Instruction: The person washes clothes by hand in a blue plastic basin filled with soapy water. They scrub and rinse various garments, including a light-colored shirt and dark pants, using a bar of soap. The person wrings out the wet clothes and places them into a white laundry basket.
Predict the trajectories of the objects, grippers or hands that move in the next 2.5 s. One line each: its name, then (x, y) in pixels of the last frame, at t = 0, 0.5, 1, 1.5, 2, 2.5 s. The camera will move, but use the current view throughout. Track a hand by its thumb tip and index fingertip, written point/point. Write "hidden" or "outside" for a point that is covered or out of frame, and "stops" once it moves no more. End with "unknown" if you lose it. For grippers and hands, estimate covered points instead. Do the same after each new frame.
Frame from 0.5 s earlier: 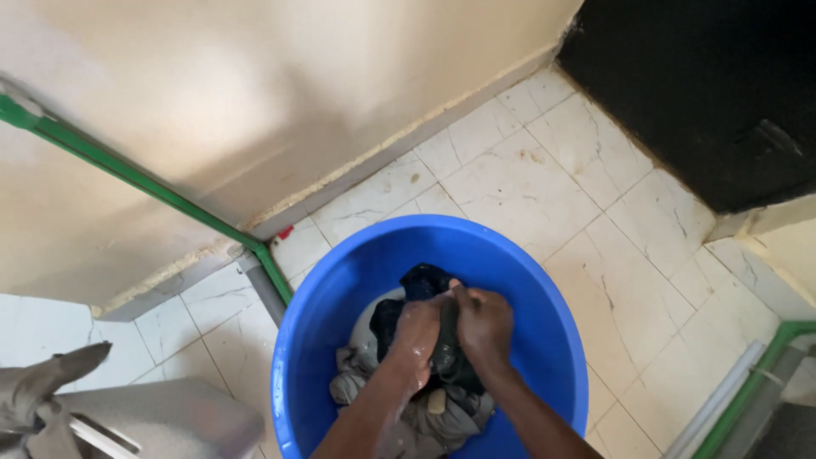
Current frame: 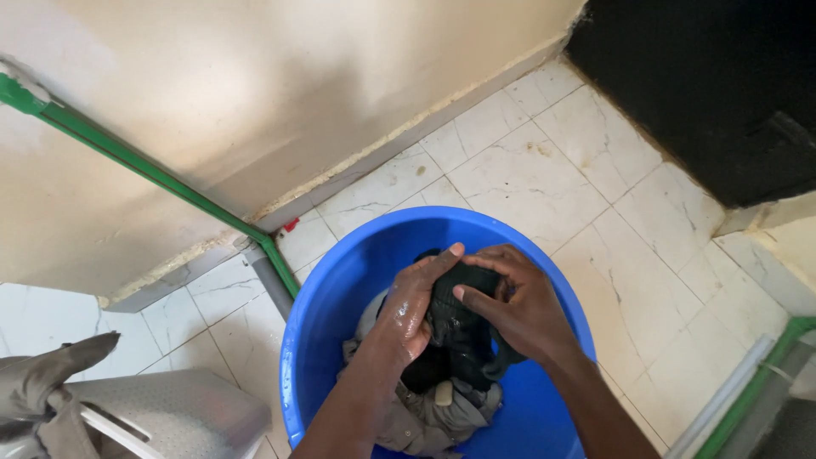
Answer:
dark green wet garment: (462, 312) (478, 300) (459, 348) (446, 347) (470, 307) (466, 291)
left hand: (465, 250)/(463, 262) (469, 272)/(463, 278) (456, 306)/(454, 330) (447, 296)/(454, 327) (473, 256)/(461, 276) (443, 258)/(441, 265)
right hand: (460, 287)/(466, 259) (495, 246)/(497, 249) (446, 284)/(462, 338) (443, 283)/(458, 332) (482, 230)/(483, 265) (514, 213)/(513, 237)

